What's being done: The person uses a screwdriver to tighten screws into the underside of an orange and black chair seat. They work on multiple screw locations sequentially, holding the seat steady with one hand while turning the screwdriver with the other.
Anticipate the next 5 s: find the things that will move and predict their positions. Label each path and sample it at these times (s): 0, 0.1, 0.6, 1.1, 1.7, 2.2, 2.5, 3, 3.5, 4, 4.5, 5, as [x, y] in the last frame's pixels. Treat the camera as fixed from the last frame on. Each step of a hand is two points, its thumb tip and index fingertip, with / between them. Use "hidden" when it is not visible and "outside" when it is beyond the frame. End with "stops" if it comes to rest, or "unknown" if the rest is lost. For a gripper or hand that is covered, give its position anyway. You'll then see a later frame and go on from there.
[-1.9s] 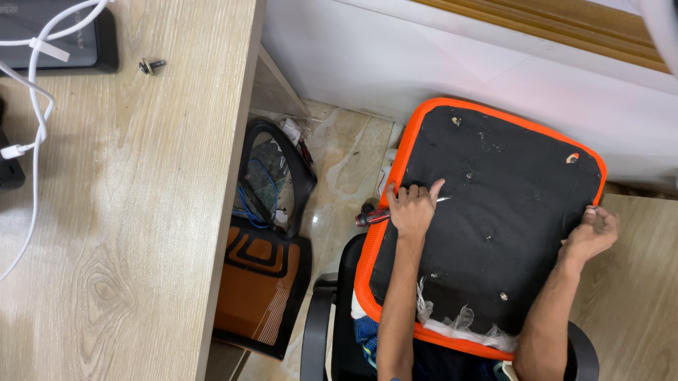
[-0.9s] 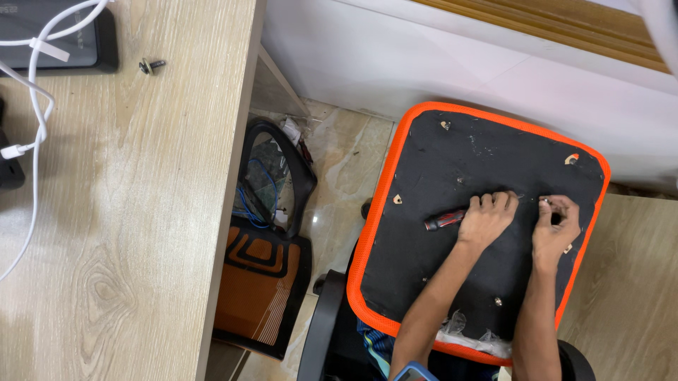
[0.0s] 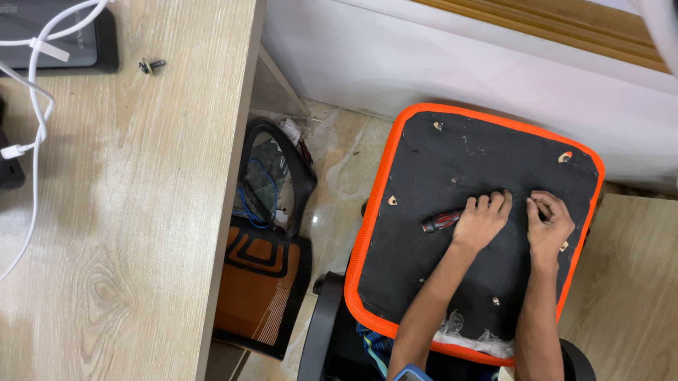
orange and black chair seat: [476, 233] [476, 233] [473, 232] [459, 233] [446, 235] stops
red and black screwdriver: [449, 218] [449, 218] [448, 218] [429, 219] [414, 223] [415, 222] [415, 222] [417, 219] [419, 216] [420, 213] [430, 205] [426, 186]
metal screw with washer: [531, 199] [528, 198] [528, 197] [508, 193] [492, 189] [492, 189] [492, 189] [496, 190] stops
left hand: [499, 207]/[505, 190] [499, 206]/[505, 190] [498, 205]/[503, 190] [475, 202]/[481, 186] [459, 199]/[464, 185] [460, 201]/[466, 186] [460, 201]/[464, 187] [463, 203]/[469, 190] [465, 205]/[470, 190] [467, 204]/[471, 191] [469, 205]/[471, 195] [469, 206]/[469, 197]
right hand: [530, 200]/[534, 193] [527, 200]/[531, 196] [518, 199]/[535, 193] [504, 195]/[508, 186] [487, 193]/[495, 178] [488, 190]/[498, 186] [496, 191]/[496, 183] [491, 192]/[503, 187] [497, 192]/[501, 185] [493, 194]/[499, 180] [497, 193]/[505, 188] [483, 205]/[473, 189]

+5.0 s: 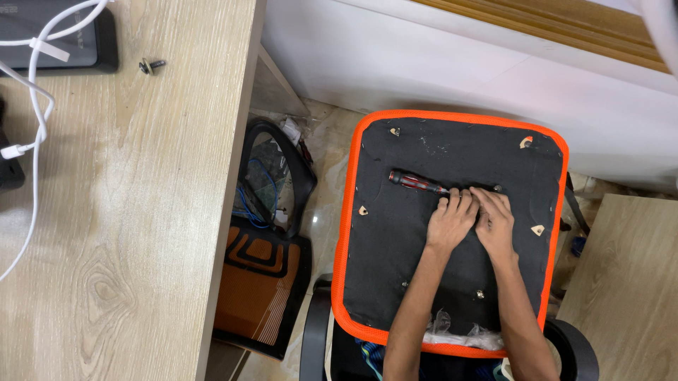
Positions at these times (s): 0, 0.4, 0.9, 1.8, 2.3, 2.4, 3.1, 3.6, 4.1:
red and black screwdriver: [426, 185] [426, 180] [442, 173] [574, 184] [563, 184] [567, 185] [549, 173] [545, 175] [551, 182]
left hand: [469, 205]/[469, 196] [463, 194]/[451, 188] [442, 192]/[441, 186] [499, 192]/[500, 184] [500, 190]/[508, 183] stops
right hand: [483, 204]/[473, 188] [468, 203]/[468, 191] [457, 195]/[450, 193] [530, 182]/[527, 183] [518, 183]/[524, 185] [519, 183]/[521, 183] [512, 182]/[511, 183] [514, 185]/[512, 182] [516, 186]/[517, 184]

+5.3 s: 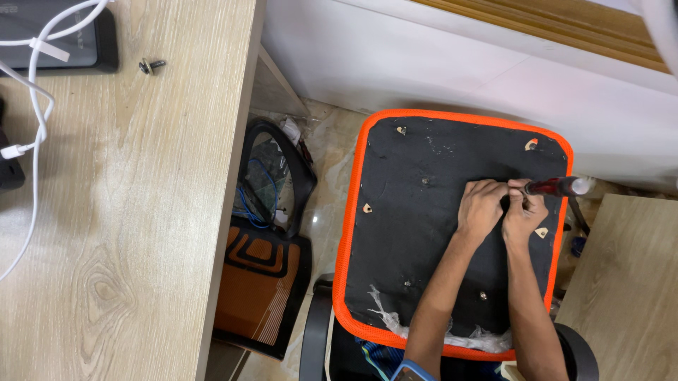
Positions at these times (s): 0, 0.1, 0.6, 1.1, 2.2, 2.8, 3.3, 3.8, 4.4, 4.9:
right hand: [513, 186]/[512, 184] [513, 186]/[510, 184] [513, 191]/[511, 188] [511, 195]/[509, 192] [511, 194]/[511, 192] [512, 193]/[514, 192] [513, 193]/[517, 193] [515, 193]/[515, 193] [511, 195]/[513, 195] [533, 205]/[533, 182]

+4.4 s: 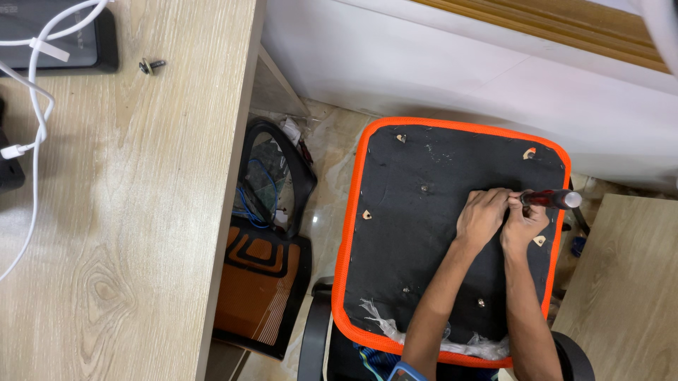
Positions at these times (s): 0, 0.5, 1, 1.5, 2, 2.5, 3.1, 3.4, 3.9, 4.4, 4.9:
orange and black chair seat: [451, 241] [451, 241] [451, 241] [451, 241] [451, 241] [451, 241] [452, 241] [452, 240] [452, 242] [454, 241] [465, 214]
red and black screwdriver: [543, 198] [547, 198] [549, 196] [546, 194] [547, 192] [543, 195] [551, 193] [551, 192] [583, 189] [566, 184] [591, 171]
left hand: [503, 202]/[507, 194] [496, 205]/[510, 194] [496, 205]/[510, 193] [496, 202]/[509, 192] [497, 202]/[508, 194] [498, 204]/[509, 193] [499, 204]/[510, 194] [498, 204]/[509, 192] [497, 199]/[499, 193] [381, 182]/[346, 172] [392, 166]/[362, 147]
right hand: [511, 195]/[513, 195] [534, 205]/[533, 182] [525, 196]/[528, 189] [531, 199]/[525, 187] [533, 197]/[528, 182] [523, 195]/[524, 190] [528, 192]/[528, 190] [532, 188]/[528, 186] [566, 195]/[559, 197] [561, 199]/[557, 197] [583, 187]/[575, 187]

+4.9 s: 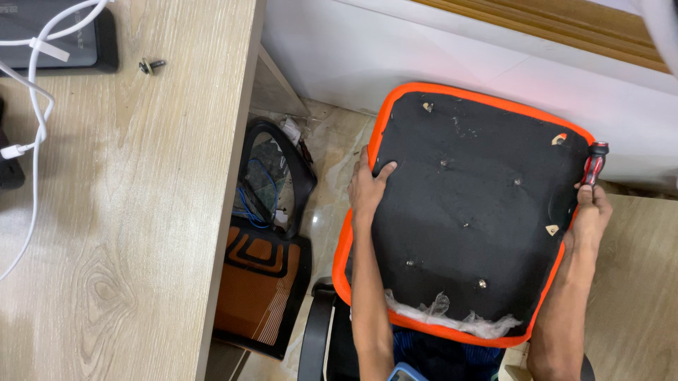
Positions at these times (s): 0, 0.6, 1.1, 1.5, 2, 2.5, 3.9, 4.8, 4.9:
orange and black chair seat: [466, 214] [466, 212] [466, 214] [463, 214] [462, 215] [462, 215] [462, 216] [478, 214] [481, 214]
red and black screwdriver: [592, 171] [586, 189] [501, 216] [465, 230] [442, 257] [438, 264] [423, 268] [449, 259] [461, 258]
left hand: [394, 165]/[363, 146] [438, 181]/[428, 167] [452, 204]/[458, 198] [432, 214]/[435, 207] [427, 219]/[430, 214] [419, 224]/[422, 218] [397, 270]/[415, 248] [421, 263]/[433, 259] [428, 261]/[436, 258]
right hand: [585, 187]/[576, 187] [574, 199]/[573, 195] [489, 228]/[481, 218] [452, 244]/[445, 228] [422, 260]/[418, 258] [428, 264]/[419, 263] [412, 267]/[410, 259] [441, 269]/[433, 254] [450, 270]/[445, 256]

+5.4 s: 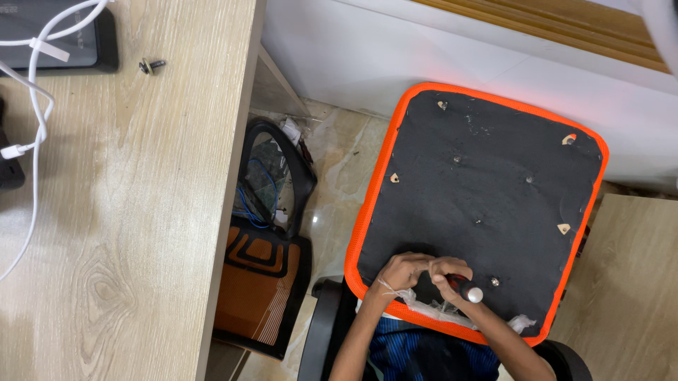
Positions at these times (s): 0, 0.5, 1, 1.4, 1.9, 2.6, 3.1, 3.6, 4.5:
orange and black chair seat: [477, 215] [473, 216] [471, 220] [472, 223] [467, 225] [472, 226] stops
red and black screwdriver: [460, 285] [457, 265] [443, 276] [449, 290] [447, 280] [443, 301] [450, 283] [449, 304] [447, 272]
left hand: [420, 267]/[435, 262] [419, 265]/[427, 260] [418, 267]/[422, 265] [415, 271]/[428, 267] [414, 273]/[423, 269] [417, 271]/[416, 276] [416, 274]/[426, 270] [415, 274]/[425, 273] [424, 271]/[423, 267]
right hand: [434, 277]/[440, 278] [442, 275]/[446, 257] [435, 278]/[434, 265] [433, 291]/[433, 277] [434, 286]/[431, 269] [429, 308]/[433, 285] [443, 293]/[434, 274] [429, 306]/[431, 289] [429, 276]/[433, 270]

